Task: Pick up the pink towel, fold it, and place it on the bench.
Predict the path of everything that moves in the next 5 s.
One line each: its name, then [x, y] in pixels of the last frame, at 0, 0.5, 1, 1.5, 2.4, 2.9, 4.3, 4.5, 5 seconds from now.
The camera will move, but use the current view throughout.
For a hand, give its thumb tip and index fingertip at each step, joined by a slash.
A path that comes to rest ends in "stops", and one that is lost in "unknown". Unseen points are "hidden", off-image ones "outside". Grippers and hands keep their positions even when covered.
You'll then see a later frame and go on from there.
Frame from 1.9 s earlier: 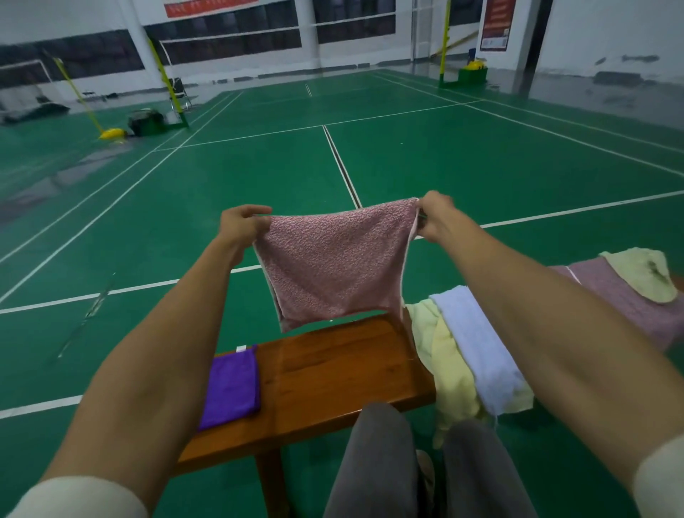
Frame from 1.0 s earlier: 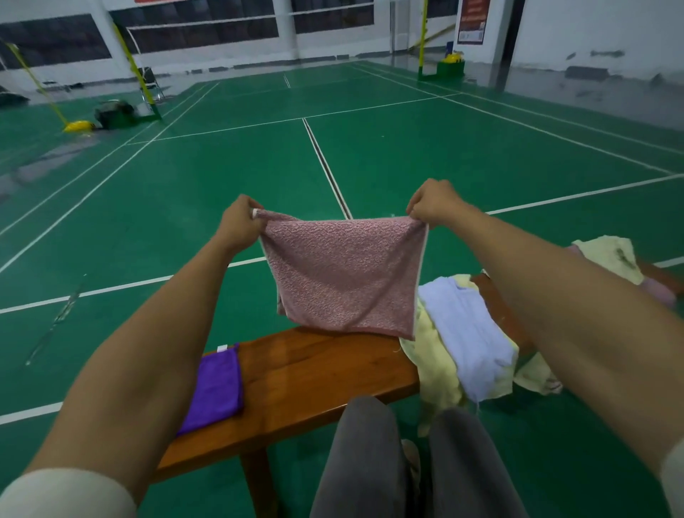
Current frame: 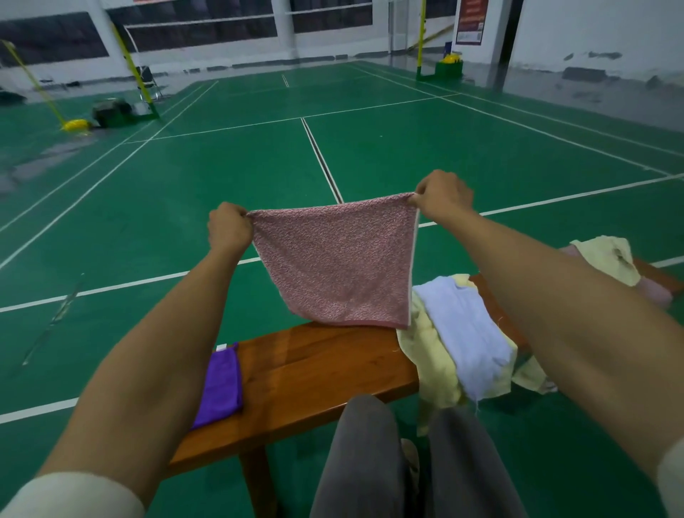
pink patterned towel with white trim: [342, 262] [313, 249] [321, 341] [323, 379] [330, 354] [336, 352] [343, 360] [354, 356] [368, 351]
left hand: [241, 221]/[248, 225] [222, 228]/[225, 224] [234, 343]/[242, 345] [240, 384]/[246, 382] [257, 333]/[253, 339] [284, 351]/[268, 354] [328, 309]/[326, 317] [343, 307]/[342, 316] [374, 310]/[373, 319]
right hand: [410, 198]/[419, 203] [389, 195]/[383, 189] [416, 311]/[413, 315] [428, 358]/[419, 353] [395, 309]/[397, 311] [289, 351]/[292, 353] [338, 342]/[342, 345] [355, 344]/[358, 342] [382, 343]/[386, 339]

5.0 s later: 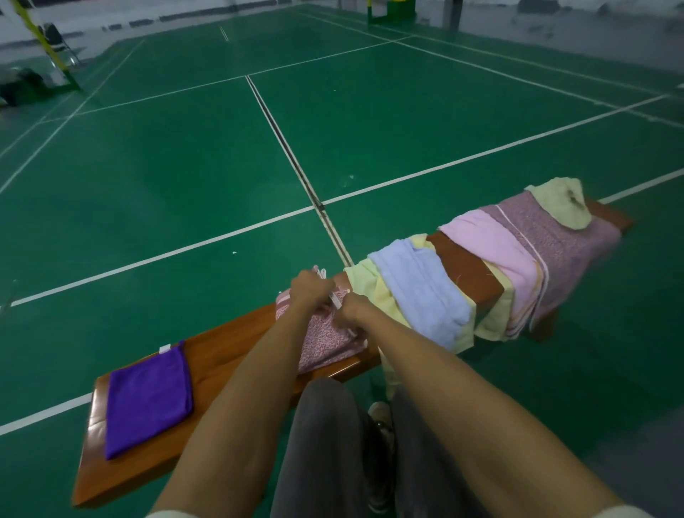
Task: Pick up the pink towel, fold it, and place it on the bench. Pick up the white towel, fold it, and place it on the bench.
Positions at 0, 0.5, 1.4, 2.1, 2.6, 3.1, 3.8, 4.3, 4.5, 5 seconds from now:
pink patterned towel with white trim: [324, 331] [324, 332] [297, 305] [207, 360] [138, 389] [133, 395] [140, 390] [128, 394] stops
left hand: [326, 287]/[325, 297] [320, 288]/[318, 304] [296, 286]/[299, 298] [204, 338]/[186, 351] [131, 368]/[122, 387] [131, 380]/[101, 366] [145, 382]/[133, 360] [178, 355]/[172, 328] [209, 325]/[209, 314] [321, 278]/[319, 273]
right hand: [338, 321]/[342, 316] [351, 339]/[354, 324] [307, 285]/[309, 307] [235, 341]/[244, 333] [169, 371]/[188, 358] [156, 371]/[172, 339] [153, 379]/[163, 348] [179, 355]/[176, 329] [214, 329]/[217, 310] [332, 289]/[327, 269]

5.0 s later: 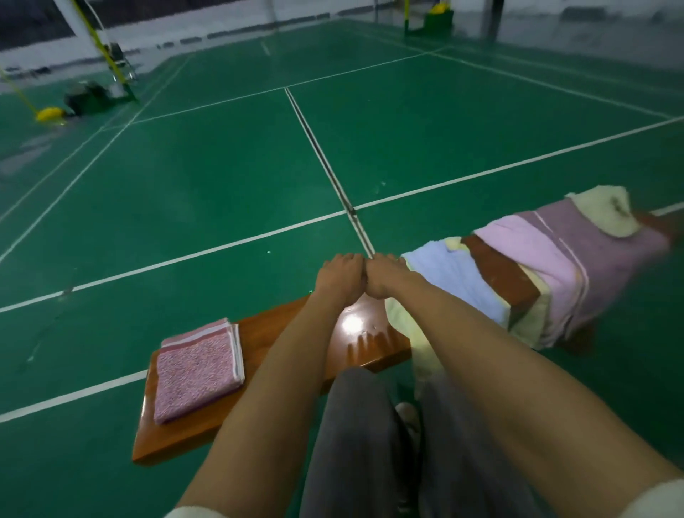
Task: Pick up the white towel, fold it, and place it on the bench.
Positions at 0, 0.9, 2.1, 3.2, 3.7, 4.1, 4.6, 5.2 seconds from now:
white towel: [457, 278] [450, 278] [366, 216] [313, 264] [325, 257] [317, 263] [338, 290] [318, 243]
left hand: [359, 271]/[357, 266] [433, 289]/[426, 287] [344, 182]/[351, 178] [291, 223]/[306, 239] [291, 251]/[301, 250] [243, 240]/[255, 233] [271, 261]/[273, 261] [237, 178]/[236, 184]
right hand: [368, 281]/[364, 264] [438, 291]/[447, 284] [413, 208]/[381, 243] [334, 224]/[333, 238] [332, 195]/[334, 195] [369, 212]/[371, 198] [387, 226]/[385, 224] [385, 157]/[375, 158]

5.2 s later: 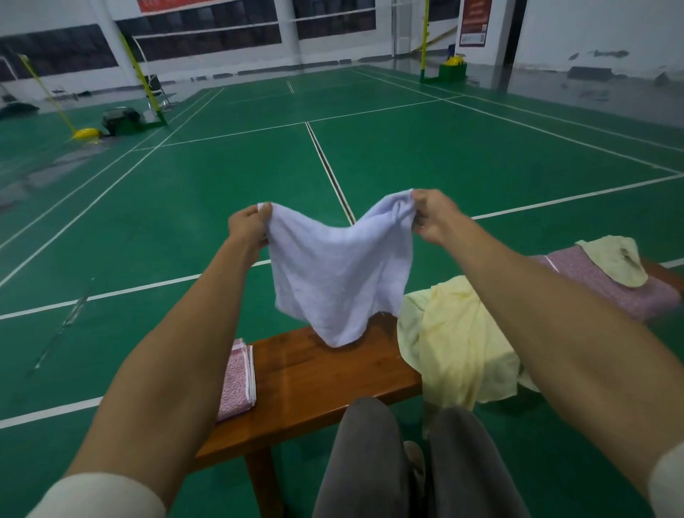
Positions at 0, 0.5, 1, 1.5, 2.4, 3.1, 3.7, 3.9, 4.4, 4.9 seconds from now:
white towel: [340, 272] [343, 269] [356, 269] [352, 263] [364, 276] [332, 269] [321, 251] [331, 306] [344, 366] [346, 371]
left hand: [271, 208]/[269, 213] [269, 215]/[270, 213] [271, 200]/[275, 203] [277, 200]/[268, 200] [278, 207]/[281, 214] [246, 212]/[253, 215] [235, 233]/[239, 230] [251, 295]/[256, 293] [275, 390]/[272, 389] [272, 367]/[270, 372]
right hand: [409, 198]/[400, 199] [414, 210]/[412, 193] [440, 204]/[434, 190] [441, 203]/[432, 191] [456, 220]/[458, 224] [419, 208]/[412, 219] [401, 200]/[397, 207] [408, 274]/[407, 282] [438, 382]/[431, 377] [434, 354]/[428, 354]

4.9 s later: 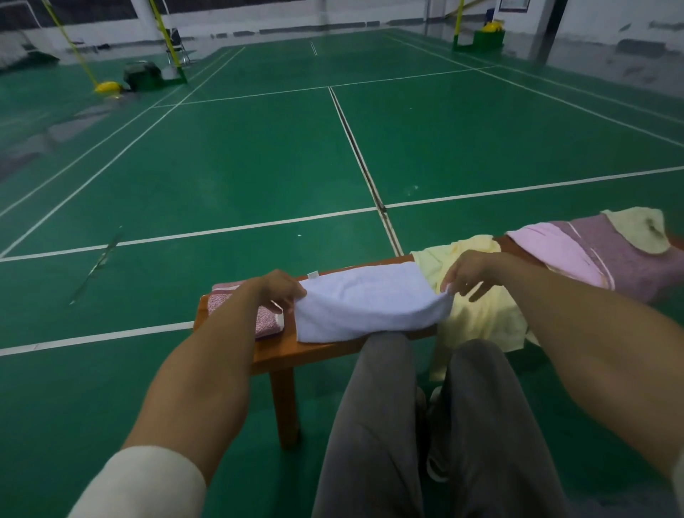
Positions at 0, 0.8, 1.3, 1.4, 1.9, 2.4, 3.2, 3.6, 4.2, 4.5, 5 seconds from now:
white towel: [370, 302] [364, 289] [360, 295] [369, 288] [373, 285] [388, 282] [395, 279] [396, 279] [384, 283] [390, 283] [402, 282]
left hand: [302, 294]/[300, 299] [290, 263]/[289, 270] [306, 283]/[297, 290] [315, 283]/[303, 291] [321, 281]/[317, 291] [349, 250]/[336, 247] [381, 263]/[372, 271] unknown
right hand: [454, 292]/[447, 292] [425, 248]/[423, 249] [360, 273]/[361, 275] [328, 295]/[331, 287] [311, 293]/[313, 273] [354, 277]/[355, 285] [377, 286]/[367, 282] [366, 288]/[358, 289] [377, 280]/[376, 257] [404, 287]/[407, 282] [423, 283]/[428, 285]

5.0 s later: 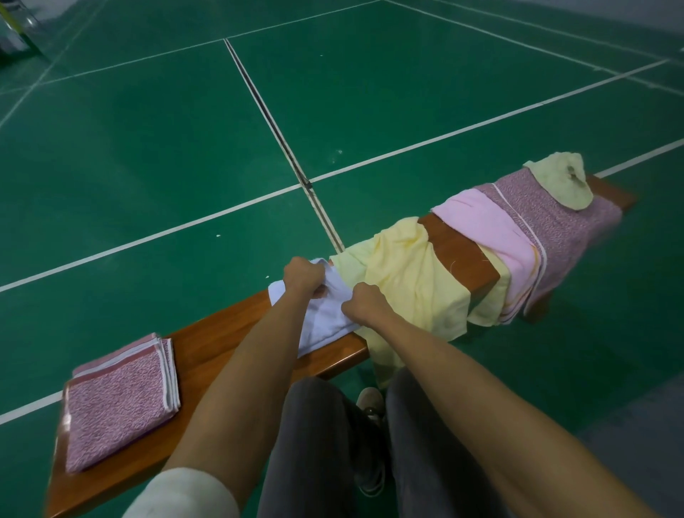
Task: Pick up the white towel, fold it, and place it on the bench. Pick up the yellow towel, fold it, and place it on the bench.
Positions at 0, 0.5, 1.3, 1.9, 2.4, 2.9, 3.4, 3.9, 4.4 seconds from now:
white towel: [321, 308] [310, 309] [248, 312] [135, 378] [124, 391] [120, 393] [125, 392] [127, 391] [111, 399]
left hand: [318, 265]/[312, 278] [290, 298]/[272, 305] [233, 302]/[233, 319] [96, 366]/[94, 376] [81, 387]/[71, 389] [80, 402]/[56, 402] [110, 389]/[99, 361] [116, 388]/[104, 358] [175, 331]/[176, 311]
right hand: [345, 302]/[352, 303] [324, 293]/[342, 292] [262, 320]/[265, 319] [151, 348]/[161, 341] [141, 360]/[163, 342] [148, 372]/[161, 339] [119, 394]/[127, 353] [122, 393]/[132, 351] [180, 347]/[184, 314]

